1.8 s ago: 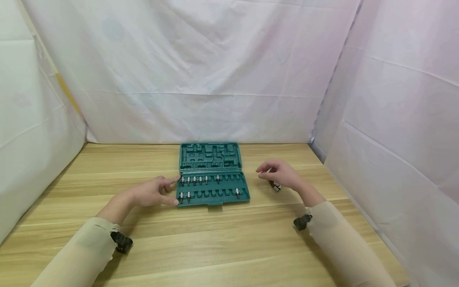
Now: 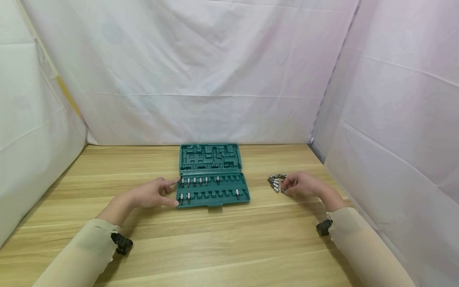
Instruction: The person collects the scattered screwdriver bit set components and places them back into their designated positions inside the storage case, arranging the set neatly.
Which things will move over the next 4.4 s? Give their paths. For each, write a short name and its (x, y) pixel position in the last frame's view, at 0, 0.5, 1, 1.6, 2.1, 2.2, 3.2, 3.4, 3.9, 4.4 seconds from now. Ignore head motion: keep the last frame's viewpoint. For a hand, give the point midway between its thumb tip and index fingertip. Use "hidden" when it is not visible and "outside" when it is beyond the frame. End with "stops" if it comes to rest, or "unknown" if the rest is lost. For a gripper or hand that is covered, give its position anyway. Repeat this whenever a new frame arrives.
silver socket bit with dark tip: (283, 191) (280, 184) (268, 177) (254, 173) (242, 172) (239, 172) (216, 173) (214, 174) (213, 177) (212, 178)
right hand: (285, 193) (281, 187) (268, 176) (255, 172) (242, 173) (239, 172) (215, 174) (213, 175) (211, 178) (211, 179)

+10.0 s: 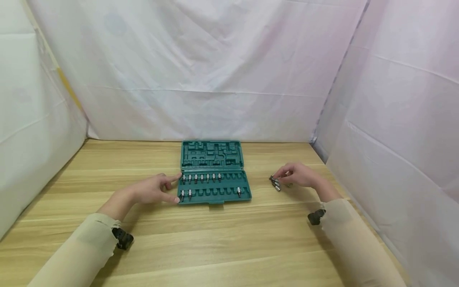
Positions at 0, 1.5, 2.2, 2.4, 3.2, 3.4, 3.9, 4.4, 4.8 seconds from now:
silver socket bit with dark tip: (276, 179) (261, 178) (245, 170) (240, 170) (230, 170) (228, 172) (225, 175) stops
right hand: (277, 181) (262, 180) (244, 169) (240, 168) (229, 169) (227, 172) (225, 175) stops

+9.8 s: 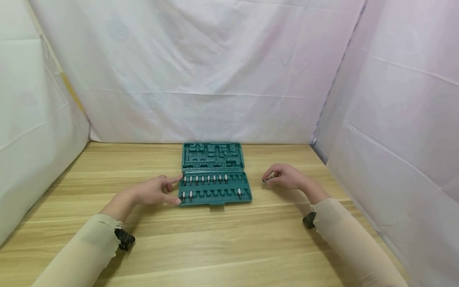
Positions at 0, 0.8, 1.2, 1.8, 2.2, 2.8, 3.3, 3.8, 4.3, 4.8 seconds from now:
silver socket bit with dark tip: (264, 181) (246, 170) (239, 170) (235, 172) (232, 176) stops
right hand: (266, 182) (245, 170) (239, 171) (234, 172) (232, 176) stops

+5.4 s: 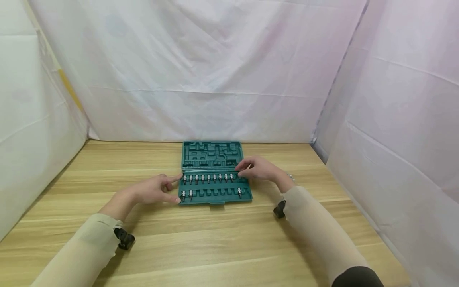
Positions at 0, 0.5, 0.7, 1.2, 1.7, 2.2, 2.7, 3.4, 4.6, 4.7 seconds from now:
silver socket bit with dark tip: hidden (287, 184) (287, 184) (287, 184) (287, 185) (286, 188) (276, 176) (252, 170) (237, 176) (238, 176)
right hand: (238, 173) (267, 170) (280, 174) (295, 184) (291, 185) (290, 190) (278, 178) (253, 170) (238, 176) (238, 176)

